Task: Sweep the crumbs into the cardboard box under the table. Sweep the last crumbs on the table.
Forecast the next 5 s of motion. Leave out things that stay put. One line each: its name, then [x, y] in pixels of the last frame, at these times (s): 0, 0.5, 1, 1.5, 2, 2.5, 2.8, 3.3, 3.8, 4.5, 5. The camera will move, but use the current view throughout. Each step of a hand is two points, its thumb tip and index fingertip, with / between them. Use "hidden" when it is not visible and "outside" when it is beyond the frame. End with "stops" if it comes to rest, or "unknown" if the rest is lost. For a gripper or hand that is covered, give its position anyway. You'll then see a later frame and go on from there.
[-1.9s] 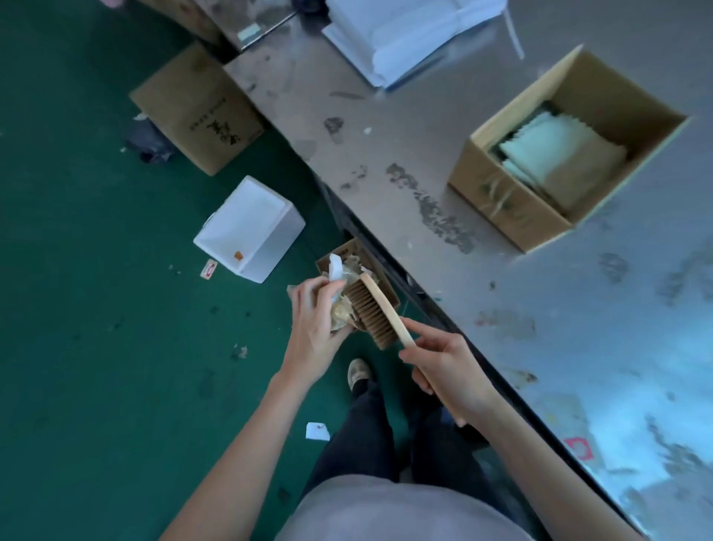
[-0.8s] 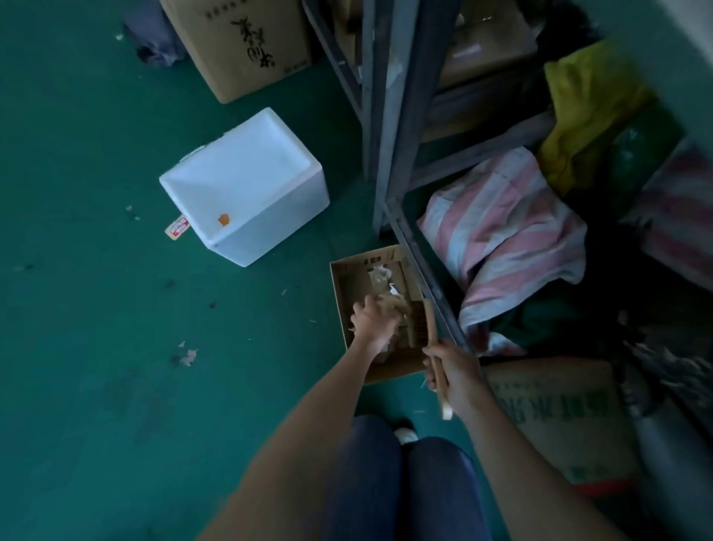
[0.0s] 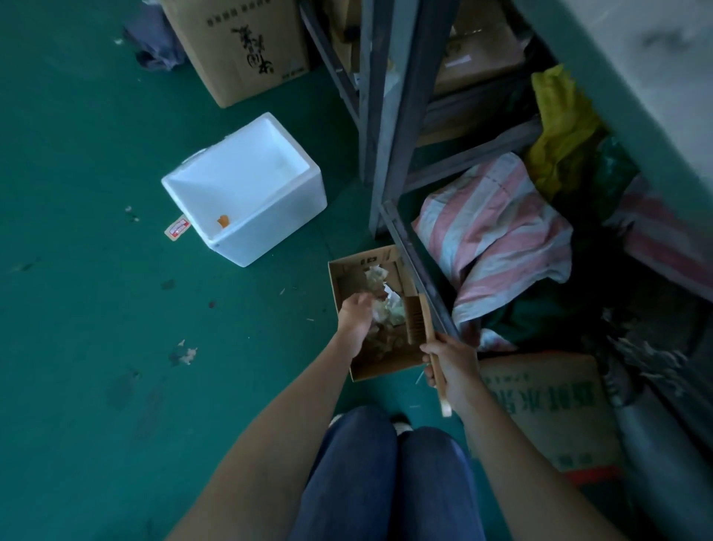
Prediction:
wooden hand brush: [430, 341] [440, 389] outside hidden hidden hidden hidden hidden hidden hidden hidden
left hand: [367, 299]/[372, 297] [327, 327]/[353, 326] [287, 428]/[336, 405] unknown
right hand: [421, 349]/[419, 336] [429, 408]/[423, 379] outside unknown

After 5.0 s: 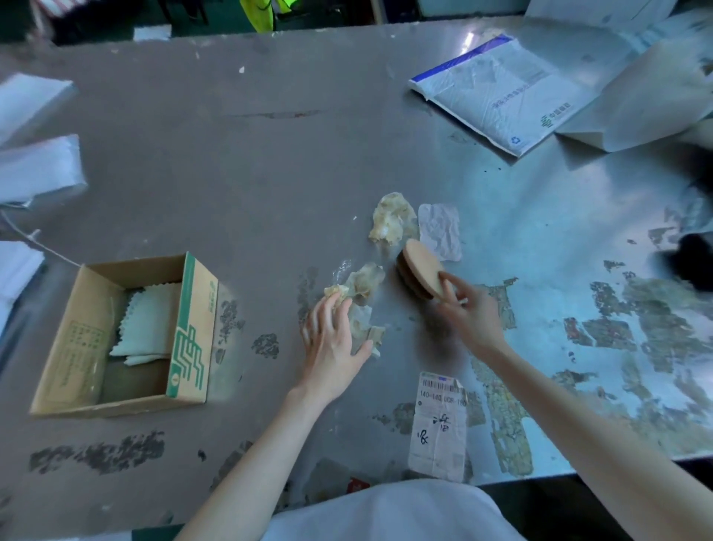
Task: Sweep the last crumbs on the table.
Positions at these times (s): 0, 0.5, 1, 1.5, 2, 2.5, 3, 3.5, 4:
wooden hand brush: [435, 284] [434, 261] [426, 255] [405, 255] [383, 249] [366, 341] [349, 245] [338, 305] [349, 260]
yellowish crumpled scraps with white paper slip: [373, 268] [361, 275] [361, 273] [355, 279] [348, 286] [319, 344] [312, 340] stops
left hand: [370, 340]/[346, 302] [363, 344]/[337, 308] [356, 342]/[336, 307] [356, 327]/[327, 286] [361, 335]/[328, 299] [312, 381]/[298, 337] [294, 375]/[278, 349] [331, 388]/[283, 342] [324, 387]/[277, 340]
right hand: [441, 302]/[439, 272] [438, 288]/[439, 250] [433, 267]/[428, 250] [414, 279]/[408, 244] [394, 262]/[388, 244] [372, 366]/[365, 331] [355, 264]/[349, 231] [357, 324]/[338, 295] [355, 283]/[348, 247]

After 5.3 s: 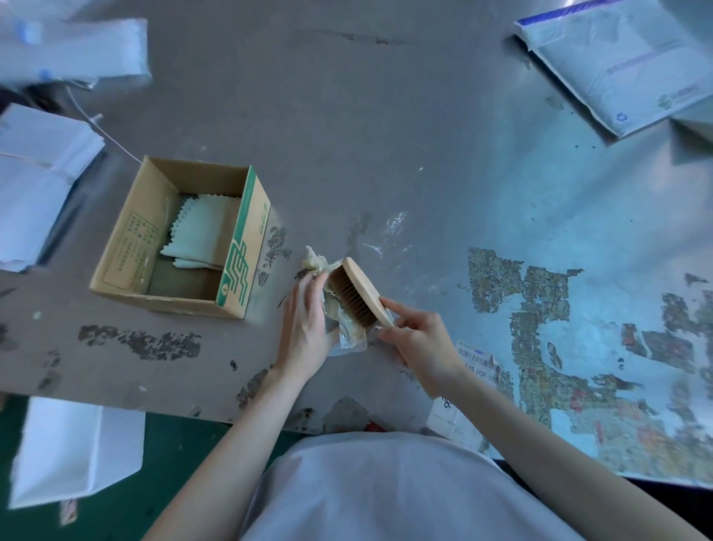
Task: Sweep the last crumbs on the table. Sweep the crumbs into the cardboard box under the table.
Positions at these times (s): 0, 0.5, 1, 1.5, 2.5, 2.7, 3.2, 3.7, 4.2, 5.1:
wooden hand brush: [377, 312] [380, 323] [351, 257] [331, 310] [303, 392] [251, 439] [124, 505] [178, 449] [223, 409] [232, 415]
yellowish crumpled scraps with white paper slip: [338, 308] [327, 326] [299, 334] [288, 346] [241, 441] [178, 504] outside [128, 483] [197, 429] [182, 442]
left hand: [335, 321]/[324, 273] [310, 323]/[317, 292] [275, 344]/[277, 310] [268, 351]/[272, 317] [234, 422]/[222, 386] [193, 477]/[170, 440] outside/[63, 516] [159, 467]/[155, 459] [205, 417]/[202, 409] [196, 443]/[204, 436]
right hand: [382, 336]/[378, 300] [383, 344]/[372, 311] [362, 276]/[356, 241] [342, 322]/[326, 296] [317, 407]/[289, 385] [265, 453]/[236, 428] [142, 519]/[126, 505] [189, 454]/[181, 448] [229, 410]/[227, 405] [238, 417]/[233, 409]

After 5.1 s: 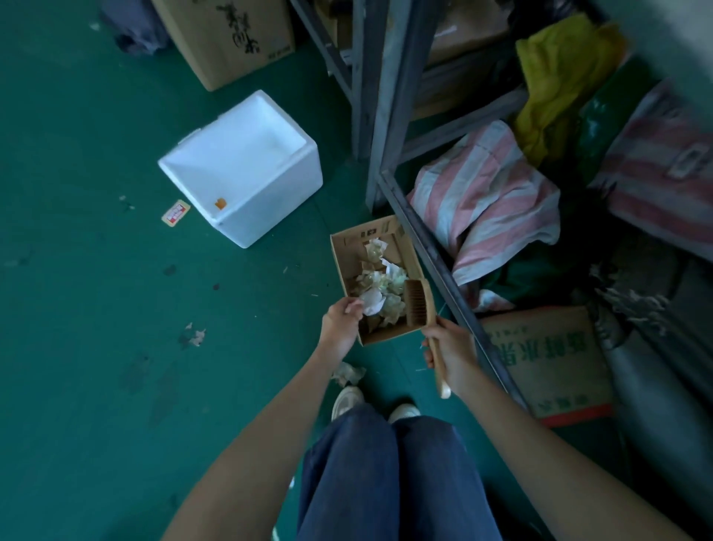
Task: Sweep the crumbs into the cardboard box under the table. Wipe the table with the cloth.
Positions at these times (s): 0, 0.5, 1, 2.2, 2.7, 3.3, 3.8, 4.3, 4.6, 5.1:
wooden hand brush: [430, 327] [511, 376] hidden hidden hidden hidden hidden hidden hidden hidden
left hand: [357, 304]/[366, 306] [363, 281]/[375, 271] unknown
right hand: [423, 334]/[422, 318] [494, 400]/[481, 356] unknown

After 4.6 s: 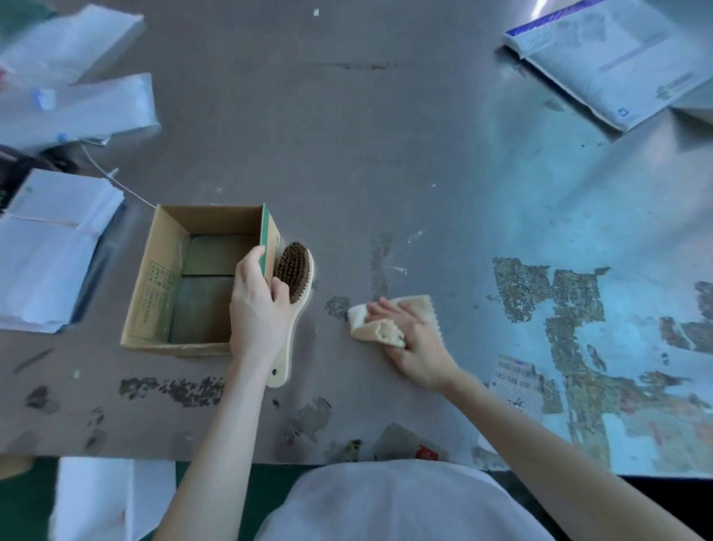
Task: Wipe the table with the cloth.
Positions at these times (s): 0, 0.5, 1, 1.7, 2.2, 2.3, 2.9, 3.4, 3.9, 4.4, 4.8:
wooden hand brush: [292, 307] [292, 307] [292, 307] [292, 307] [292, 307] [292, 307] [287, 312] [292, 287] [220, 304] [222, 326] [206, 365]
cream cloth with zigzag edges: [392, 320] [474, 237] [368, 292] [498, 284] [386, 362] [374, 362] [387, 288] [399, 299] [359, 271] [376, 321] [433, 329]
left hand: [273, 277]/[262, 248] [253, 270]/[248, 256] [254, 269]/[249, 256] [255, 269]/[250, 254] [257, 292]/[260, 269] [269, 314]/[277, 295] [295, 376]/[272, 357] [303, 323]/[298, 324] [246, 355]/[242, 340] [248, 377]/[245, 357] [237, 411]/[237, 402]
right hand: [382, 342]/[366, 323] [474, 253]/[464, 254] [367, 308]/[354, 292] [495, 295]/[490, 273] [382, 393]/[362, 366] [375, 392]/[352, 371] [376, 312]/[368, 286] [392, 322]/[381, 298] [351, 296]/[340, 271] [372, 342]/[358, 325] [423, 353]/[413, 324]

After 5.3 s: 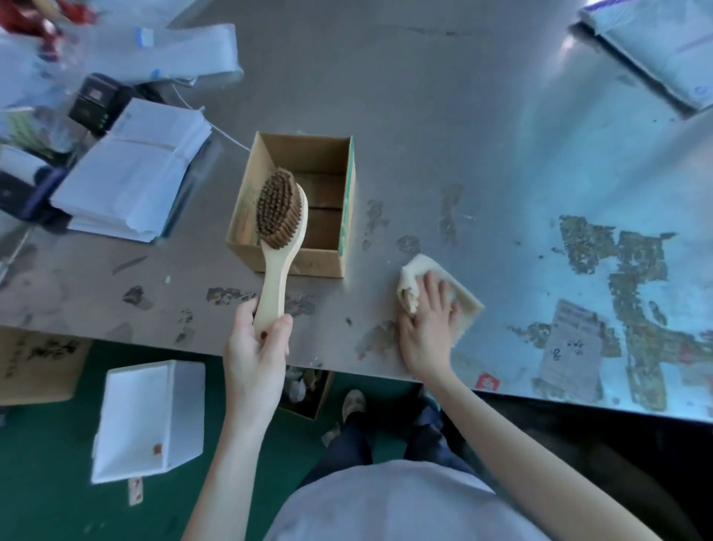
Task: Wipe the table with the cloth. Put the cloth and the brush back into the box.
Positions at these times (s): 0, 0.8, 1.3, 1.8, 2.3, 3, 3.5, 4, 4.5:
wooden hand brush: [277, 250] [193, 274] [231, 263] [162, 293] [204, 278] [280, 232] [285, 206] [205, 150] [189, 149]
cream cloth with zigzag edges: [437, 296] [388, 350] [431, 322] [285, 360] [447, 370] [438, 333] [429, 266] [328, 166] [296, 186]
left hand: [284, 315]/[282, 302] [219, 337]/[219, 323] [251, 328]/[251, 315] [194, 355]/[194, 343] [227, 338]/[226, 327] [287, 302]/[283, 288] [293, 276]/[288, 262] [230, 226]/[228, 214] [218, 220]/[218, 209]
right hand: [405, 310]/[423, 272] [402, 383]/[368, 353] [407, 347]/[408, 309] [293, 392]/[261, 369] [449, 401]/[425, 368] [433, 359]/[418, 325] [440, 277]/[451, 289] [340, 159]/[337, 153] [299, 172]/[304, 170]

